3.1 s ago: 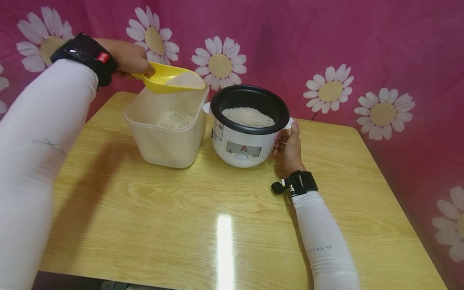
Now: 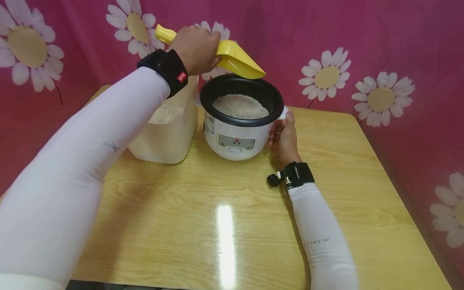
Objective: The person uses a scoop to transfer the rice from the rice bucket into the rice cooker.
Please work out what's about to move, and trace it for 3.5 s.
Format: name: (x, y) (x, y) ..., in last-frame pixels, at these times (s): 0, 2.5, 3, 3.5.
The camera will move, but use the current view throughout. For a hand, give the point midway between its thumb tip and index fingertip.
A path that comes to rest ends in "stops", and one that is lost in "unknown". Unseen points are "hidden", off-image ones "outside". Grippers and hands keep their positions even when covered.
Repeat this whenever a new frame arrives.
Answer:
yellow plastic scoop: (228, 56) (88, 124) (87, 125) (95, 132)
left hand: (220, 53) (87, 141) (82, 141) unknown

